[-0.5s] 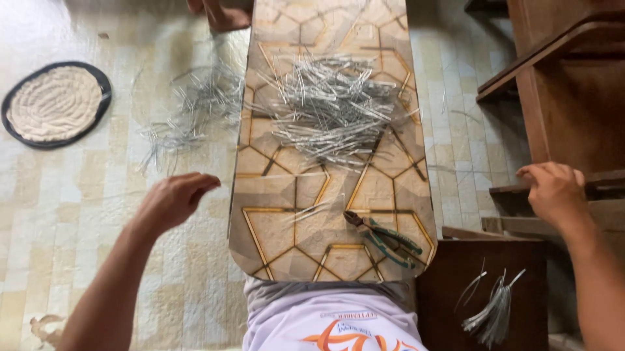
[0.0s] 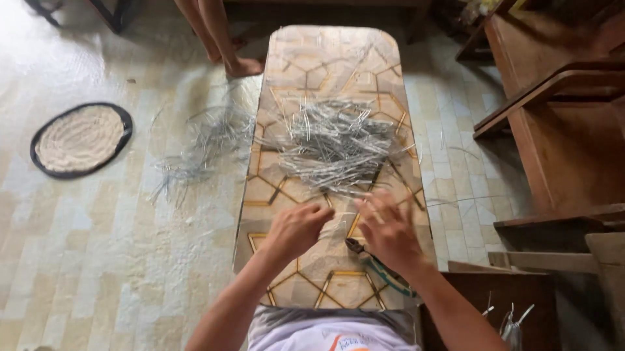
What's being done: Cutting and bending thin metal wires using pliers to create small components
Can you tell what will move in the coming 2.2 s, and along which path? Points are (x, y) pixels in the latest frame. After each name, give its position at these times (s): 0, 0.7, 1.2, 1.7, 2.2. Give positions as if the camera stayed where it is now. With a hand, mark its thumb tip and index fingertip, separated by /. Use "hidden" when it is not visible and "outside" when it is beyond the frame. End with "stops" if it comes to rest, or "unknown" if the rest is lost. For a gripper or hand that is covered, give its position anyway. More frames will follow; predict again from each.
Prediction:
long thin metal wire: (376, 200) (368, 182) (361, 189) stops
short bent wire piece: hidden hidden (332, 217) (293, 175) (284, 176)
left hand: (327, 218)/(331, 217) (335, 219)/(340, 215) (329, 218)/(327, 220) (283, 166)/(295, 163) (277, 169)/(278, 162)
right hand: (359, 223)/(358, 203) (381, 185)/(374, 179) (375, 195)/(370, 186) (380, 195)/(378, 187) (377, 195)/(375, 191)

